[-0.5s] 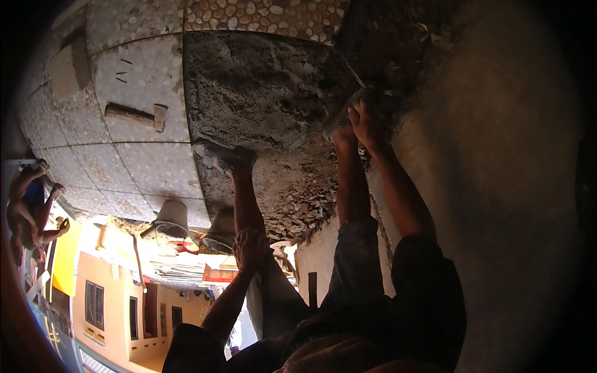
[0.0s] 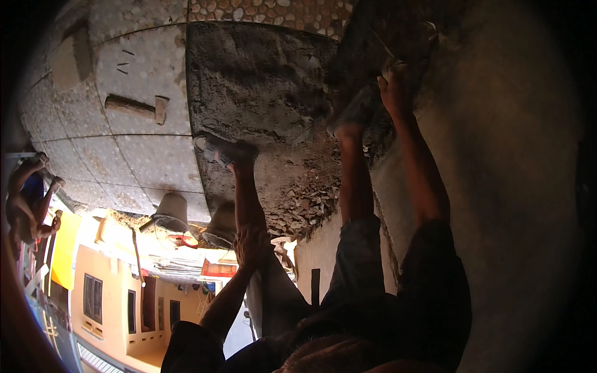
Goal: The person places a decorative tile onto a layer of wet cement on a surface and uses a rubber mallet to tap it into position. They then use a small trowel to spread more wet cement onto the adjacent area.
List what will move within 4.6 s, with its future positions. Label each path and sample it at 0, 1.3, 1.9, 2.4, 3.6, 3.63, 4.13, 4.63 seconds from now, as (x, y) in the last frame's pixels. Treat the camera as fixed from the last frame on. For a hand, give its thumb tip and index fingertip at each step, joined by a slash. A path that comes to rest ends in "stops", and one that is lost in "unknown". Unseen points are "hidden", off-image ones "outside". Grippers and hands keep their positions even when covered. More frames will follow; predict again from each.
small metal trowel with wooden handle: (385, 48) (359, 60) (337, 62) (324, 100) (321, 83) (332, 81) (339, 68) (319, 74)
left hand: (264, 233)/(256, 227) (264, 236)/(258, 228) (265, 234)/(258, 228) (262, 236)/(254, 229) (251, 236)/(244, 230) stops
right hand: (383, 79)/(389, 68) (365, 94)/(371, 78) (351, 97)/(356, 82) (331, 127)/(339, 112) (319, 108)/(331, 92) (323, 106)/(335, 91) (338, 93)/(340, 79) (338, 97)/(336, 78)

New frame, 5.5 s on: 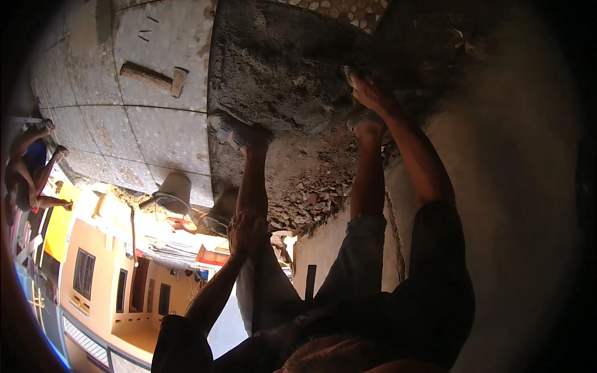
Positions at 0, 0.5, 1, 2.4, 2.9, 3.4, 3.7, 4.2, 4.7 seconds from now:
small metal trowel with wooden handle: (336, 63) (345, 56) (300, 44) (297, 57) (332, 58) (343, 46) (337, 63) (308, 41) (363, 40)
right hand: (355, 85)/(355, 65) (354, 79)/(356, 62) (316, 65)/(314, 46) (321, 65)/(315, 53) (352, 74)/(349, 54) (351, 72)/(355, 55) (354, 85)/(357, 67) (316, 67)/(321, 54) (361, 64)/(368, 56)

